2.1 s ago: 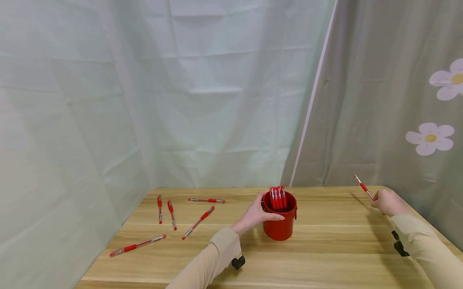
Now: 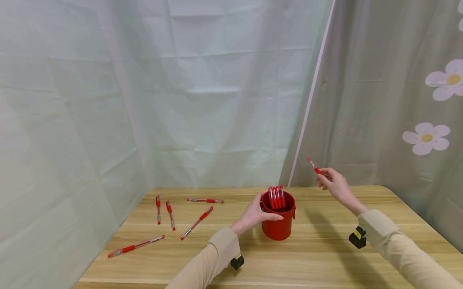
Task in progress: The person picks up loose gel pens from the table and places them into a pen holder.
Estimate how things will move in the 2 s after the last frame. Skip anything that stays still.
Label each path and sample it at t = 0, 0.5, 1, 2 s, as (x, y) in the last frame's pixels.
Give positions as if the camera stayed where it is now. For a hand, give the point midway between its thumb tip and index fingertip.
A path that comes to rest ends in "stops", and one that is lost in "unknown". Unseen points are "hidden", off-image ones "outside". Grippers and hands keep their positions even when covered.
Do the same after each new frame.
red gel pen: (320, 173) (316, 174) (311, 176) (292, 174)
right hand: (311, 174) (306, 175) (299, 170) (284, 170)

